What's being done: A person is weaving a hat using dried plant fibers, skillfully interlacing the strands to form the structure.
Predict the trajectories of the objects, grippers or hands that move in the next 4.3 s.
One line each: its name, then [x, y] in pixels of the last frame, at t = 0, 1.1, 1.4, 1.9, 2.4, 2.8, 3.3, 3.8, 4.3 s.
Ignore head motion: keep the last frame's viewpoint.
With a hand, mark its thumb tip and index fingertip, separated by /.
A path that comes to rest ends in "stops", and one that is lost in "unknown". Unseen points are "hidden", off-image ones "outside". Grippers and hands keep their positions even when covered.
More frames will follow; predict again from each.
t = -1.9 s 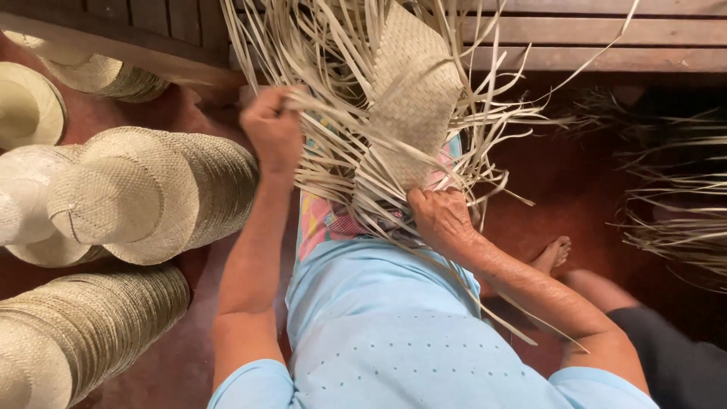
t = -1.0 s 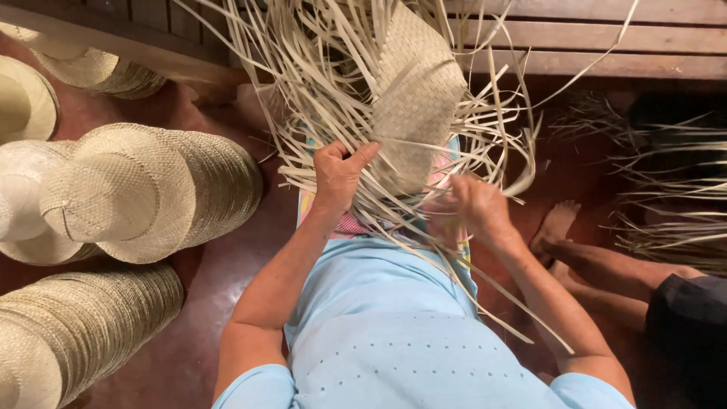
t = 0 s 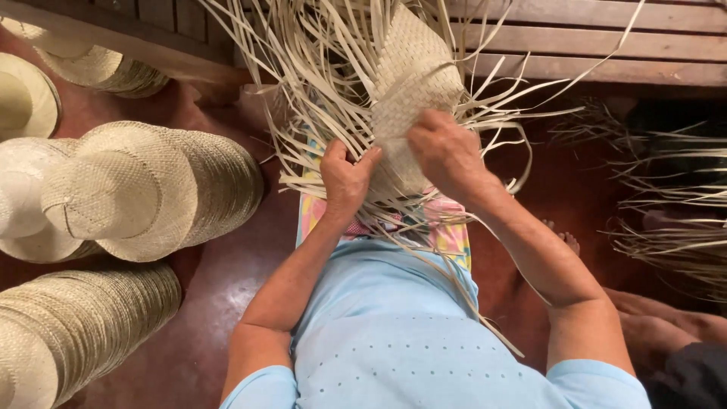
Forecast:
left hand: [377, 152]/[356, 157] [371, 140]/[359, 146] [359, 156]/[357, 150] [99, 157]/outside [360, 153]/[352, 161] [359, 168]/[354, 169] [356, 164]/[355, 167] [360, 164]/[359, 163] [360, 158]/[361, 162]
right hand: [411, 141]/[413, 146] [379, 161]/[376, 152] [383, 152]/[378, 146] [405, 142]/[397, 132] [373, 168]/[383, 176] [367, 168]/[377, 177] [349, 158]/[347, 153] [358, 151]/[360, 156] [356, 152]/[348, 157]

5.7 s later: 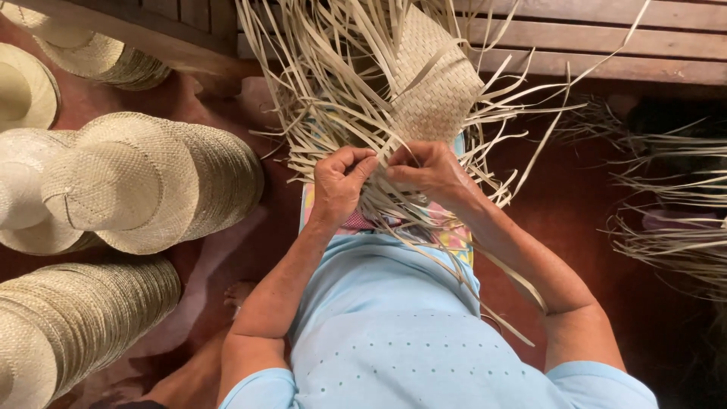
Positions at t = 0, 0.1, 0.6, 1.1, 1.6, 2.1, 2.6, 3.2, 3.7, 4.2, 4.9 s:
left hand: [379, 157]/[377, 154] [377, 156]/[376, 153] [378, 155]/[376, 154] [365, 152]/[362, 162] [373, 145]/[368, 163] [373, 144]/[370, 160] [375, 151]/[363, 167] [377, 142]/[365, 161] [373, 140]/[367, 163] [386, 140]/[383, 147] [384, 145]/[375, 160]
right hand: [384, 177]/[386, 171] [385, 174]/[385, 167] [388, 156]/[377, 150] [368, 143]/[374, 148] [384, 173]/[387, 171] [386, 173]/[402, 173] [384, 144]/[375, 146] [372, 139]/[380, 140] [396, 161]/[402, 160] [405, 153]/[421, 157] [392, 140]/[401, 153]

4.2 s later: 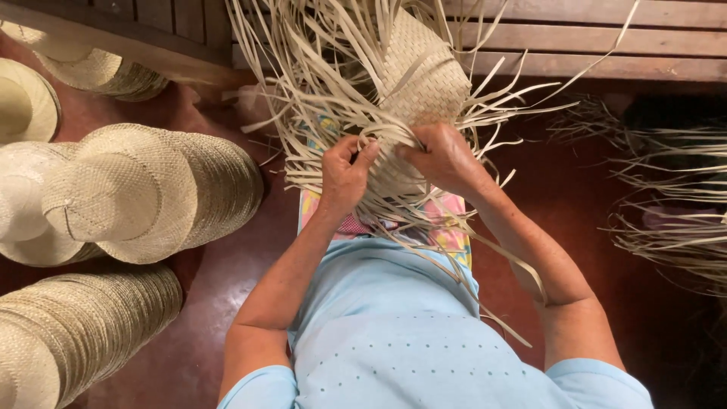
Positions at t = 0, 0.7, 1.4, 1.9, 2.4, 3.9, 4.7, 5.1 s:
left hand: [379, 143]/[377, 151] [378, 148]/[369, 164] [369, 145]/[356, 164] [371, 140]/[371, 163] [387, 143]/[373, 163] [372, 134]/[350, 163] [371, 144]/[353, 155] [378, 141]/[342, 145]
right hand: [399, 156]/[415, 159] [384, 142]/[393, 155] [374, 139]/[376, 134] [397, 168]/[407, 170] [504, 150]/[498, 150] [427, 202]/[433, 208] [376, 148]/[362, 132] [375, 148]/[373, 137]

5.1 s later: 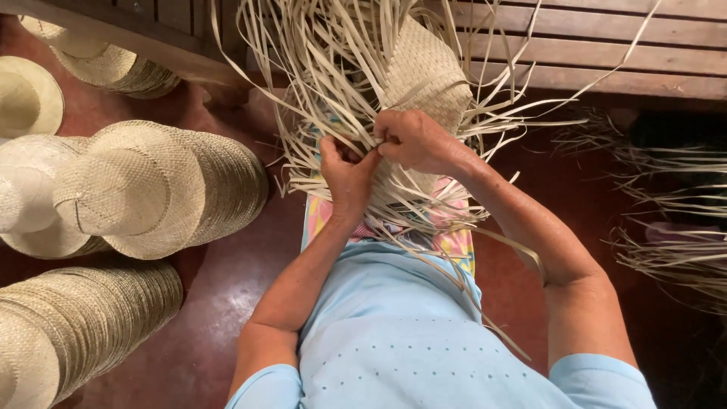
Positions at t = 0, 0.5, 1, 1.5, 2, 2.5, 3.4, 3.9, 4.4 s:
left hand: [388, 146]/[353, 148] [366, 157]/[370, 158] [195, 123]/[76, 145] [368, 148]/[364, 164] [366, 164]/[362, 166] [369, 162]/[366, 167] [357, 175]/[360, 173] [264, 165]/[268, 165] [367, 169]/[371, 172]
right hand: [385, 152]/[383, 142] [394, 146]/[388, 139] [387, 141]/[380, 146] [389, 164]/[395, 180] [388, 176]/[386, 170] [361, 160]/[360, 148] [374, 165]/[372, 166] [410, 147]/[411, 142] [415, 191]/[426, 204]

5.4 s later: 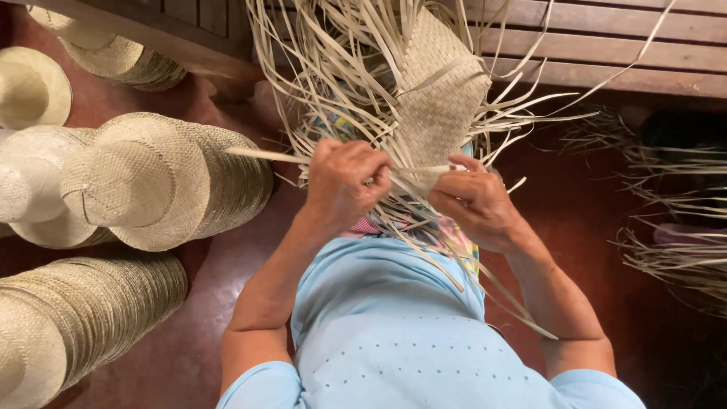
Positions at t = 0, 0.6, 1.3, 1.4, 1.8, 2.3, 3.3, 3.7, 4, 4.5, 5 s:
left hand: [384, 168]/[387, 171] [326, 151]/[328, 152] [367, 152]/[384, 166] [371, 155]/[387, 166] [395, 172]/[389, 199] [270, 142]/[279, 146] [238, 142]/[239, 129] [364, 142]/[351, 136] [368, 145]/[369, 160] [374, 160]/[372, 166] [373, 158]/[373, 161]
right hand: [431, 201]/[439, 212] [514, 200]/[512, 214] [406, 209]/[397, 222] [405, 212]/[397, 223] [414, 223]/[401, 234] [408, 220]/[399, 224] [399, 173]/[400, 169] [397, 174]/[397, 171] [388, 176]/[391, 170] [388, 150]/[384, 146] [371, 147]/[374, 148]

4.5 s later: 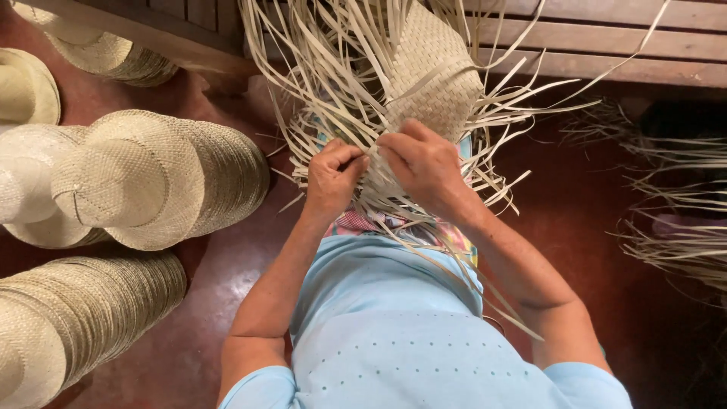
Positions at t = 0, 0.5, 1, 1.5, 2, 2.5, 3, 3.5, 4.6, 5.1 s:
left hand: [370, 159]/[367, 164] [368, 157]/[368, 160] [370, 155]/[369, 163] [372, 150]/[374, 166] [369, 148]/[371, 148] [371, 151]/[372, 148] [369, 157]/[365, 160] [372, 149]/[368, 159] [368, 150]/[373, 147] [372, 153]/[370, 150]
right hand: [383, 148]/[379, 144] [366, 145]/[369, 146] [361, 138]/[363, 144] [376, 174]/[376, 167] [393, 174]/[411, 173] [391, 179]/[393, 178] [365, 146]/[349, 158] [377, 143]/[392, 149] [402, 186]/[400, 180] [407, 199]/[399, 197]

